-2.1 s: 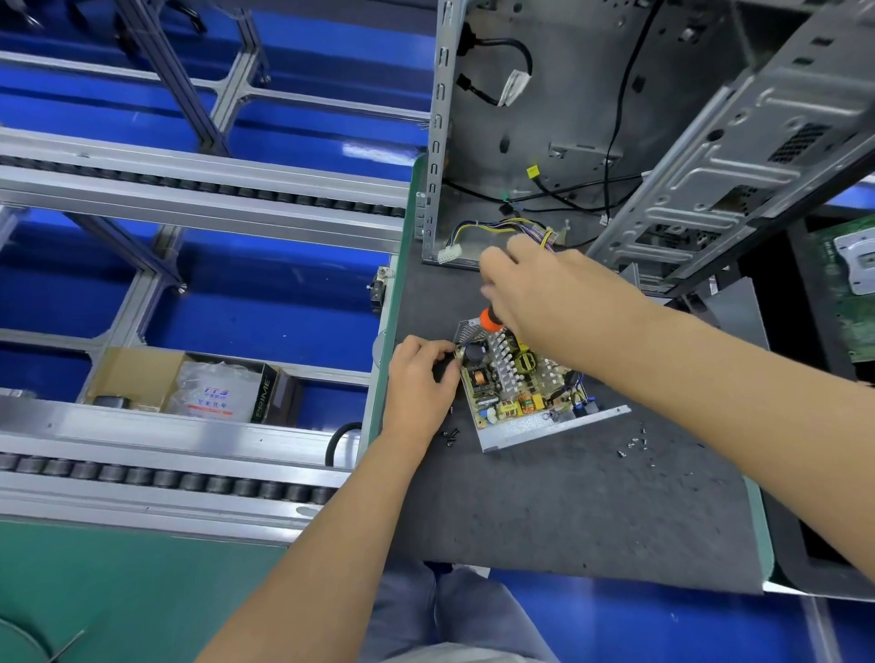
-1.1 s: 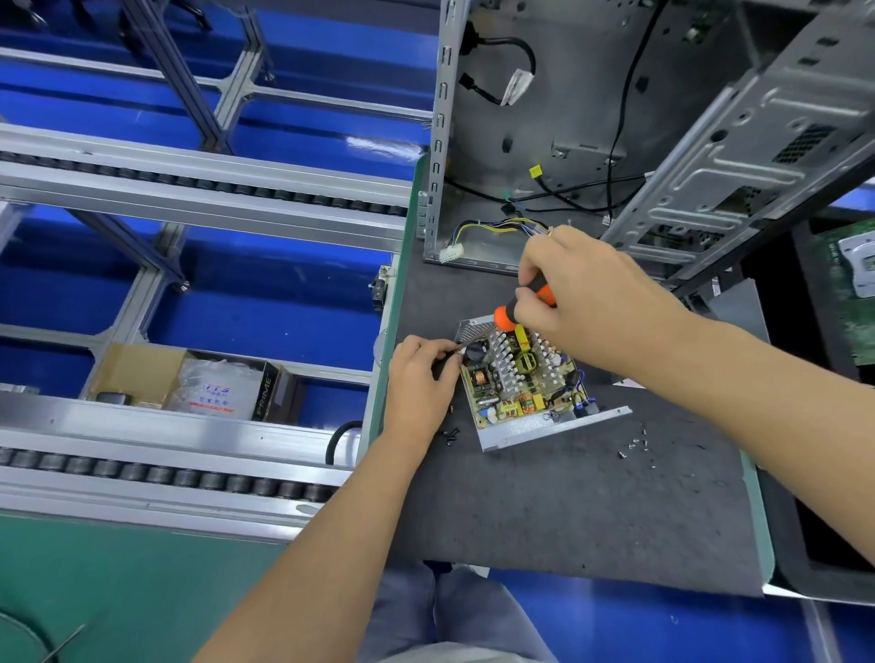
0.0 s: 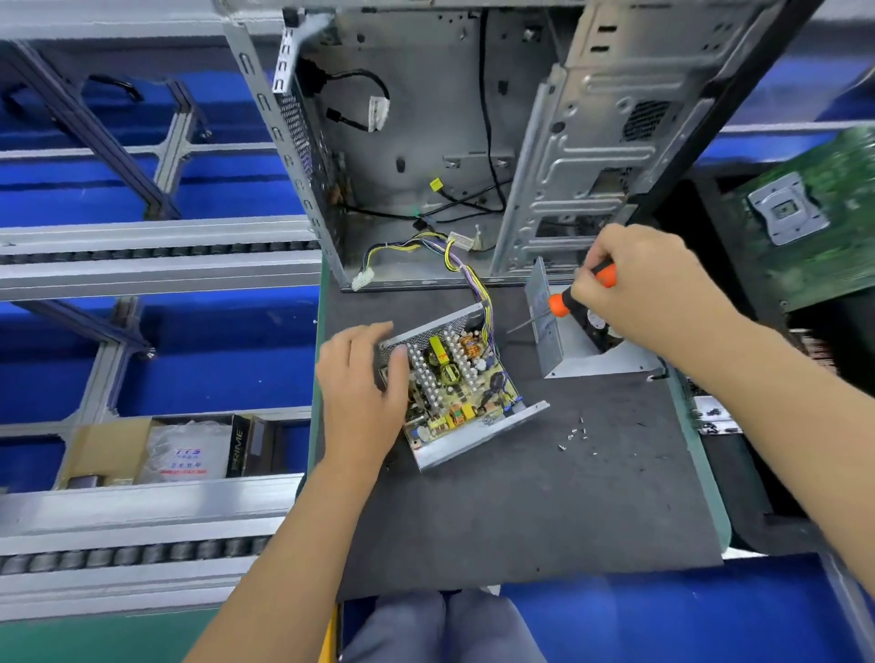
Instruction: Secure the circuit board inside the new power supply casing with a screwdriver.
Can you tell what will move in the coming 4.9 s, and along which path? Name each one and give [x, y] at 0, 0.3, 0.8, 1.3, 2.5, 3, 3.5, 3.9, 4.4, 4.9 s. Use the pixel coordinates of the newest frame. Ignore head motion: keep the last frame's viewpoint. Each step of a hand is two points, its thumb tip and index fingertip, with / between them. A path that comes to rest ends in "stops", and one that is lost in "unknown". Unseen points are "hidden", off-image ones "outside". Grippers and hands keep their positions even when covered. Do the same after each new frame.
orange and black screwdriver: [565, 302] [569, 297] [561, 289] [560, 287] [550, 292] [547, 288] [547, 288] [535, 279] [490, 263] [508, 281]
left hand: [397, 348]/[389, 328] [490, 252]/[466, 300] [476, 295]/[456, 291] [485, 279]/[473, 276] [460, 290]/[442, 284] [453, 290]/[440, 284] [453, 287]/[440, 284] [453, 287]/[443, 291] [458, 299]/[453, 285] [457, 285]/[468, 251]
right hand: [579, 277]/[592, 275] [581, 272]/[595, 272] [571, 267]/[585, 263] [571, 263]/[583, 260] [552, 266]/[564, 264] [550, 260]/[563, 261] [547, 260]/[563, 263] [491, 249]/[547, 236] [480, 272]/[485, 249] [484, 246]/[496, 233]

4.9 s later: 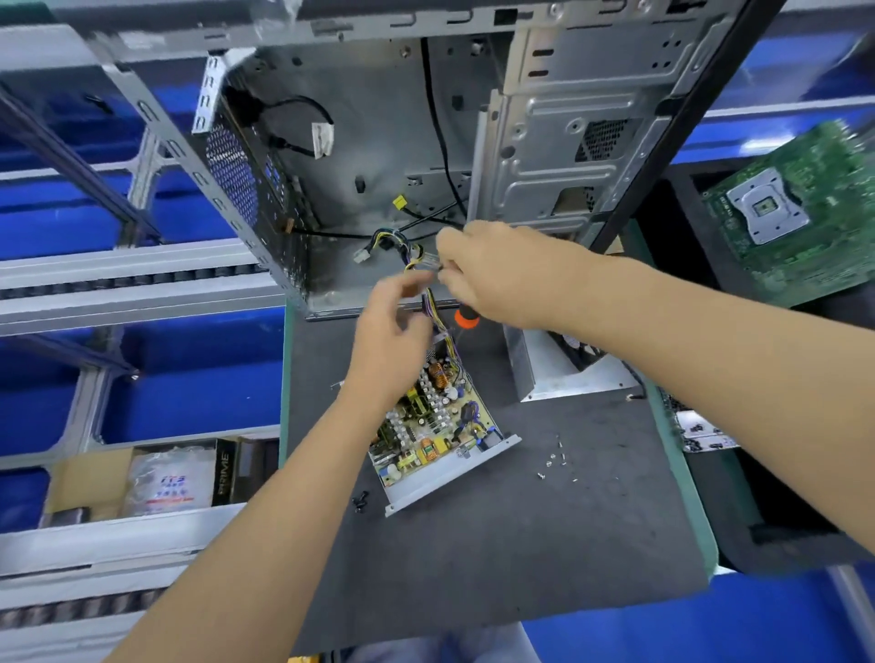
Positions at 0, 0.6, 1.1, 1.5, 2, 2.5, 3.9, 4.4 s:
orange and black screwdriver: [468, 314] [461, 289] [456, 319] [464, 298] [468, 312] [469, 296] [481, 311] [486, 315]
left hand: [419, 316]/[428, 279] [472, 320]/[472, 304] [477, 324]/[475, 287] [476, 319]/[478, 299] [506, 321]/[482, 298] [474, 328]/[471, 317] [436, 295]/[436, 287] [434, 317]/[422, 330]
right hand: [439, 280]/[452, 263] [431, 309]/[464, 261] [447, 311]/[446, 263] [446, 318]/[447, 266] [450, 270]/[473, 247] [448, 323]/[449, 270] [474, 286]/[467, 262] [470, 286]/[470, 251]

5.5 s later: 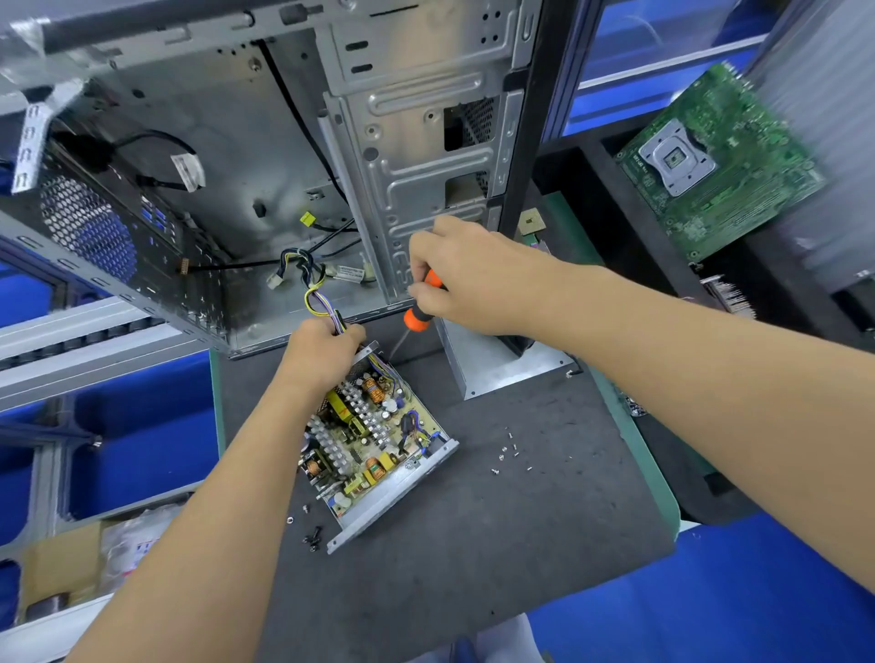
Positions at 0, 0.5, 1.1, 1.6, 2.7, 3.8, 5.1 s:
orange and black screwdriver: [420, 314] [418, 317] [455, 346] [551, 443] [512, 458] stops
power supply circuit board with wires: [366, 432] [366, 432] [366, 432] [366, 432] [343, 441] [332, 372] [370, 426]
grey metal power supply casing: [388, 487] [388, 487] [388, 487] [388, 487] [340, 485] [323, 431] [257, 422]
left hand: [359, 330]/[339, 345] [358, 330]/[339, 345] [359, 313]/[353, 345] [258, 378]/[270, 374] [363, 544]/[250, 417] [337, 492]/[249, 372] [305, 496]/[196, 429]
right hand: [411, 288]/[423, 280] [408, 288]/[423, 281] [459, 345]/[489, 337] [582, 467]/[589, 453] [311, 434]/[364, 400] [306, 357]/[362, 325] [342, 434]/[375, 372]

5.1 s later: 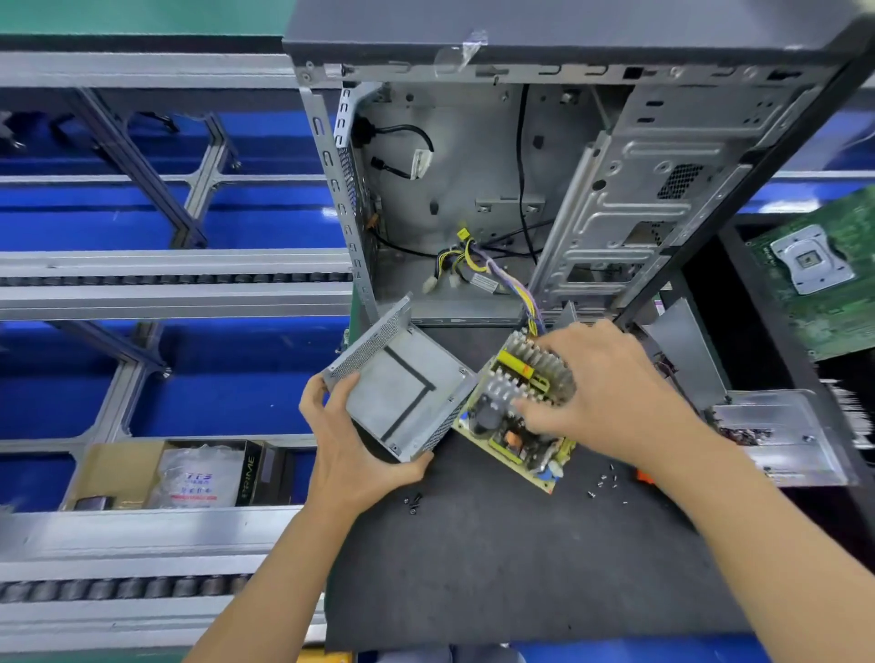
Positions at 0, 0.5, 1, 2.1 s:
power supply circuit board with wires: [522, 410] [516, 427] [501, 415] [510, 416]
grey metal power supply casing: [403, 383] [360, 387] [387, 378] [401, 375]
left hand: [428, 459]/[357, 372] [412, 443]/[308, 395] [457, 425]/[360, 389] [350, 415]/[343, 392]
right hand: [517, 405]/[535, 366] [509, 450]/[536, 404] [501, 445]/[522, 394] [407, 477]/[421, 457]

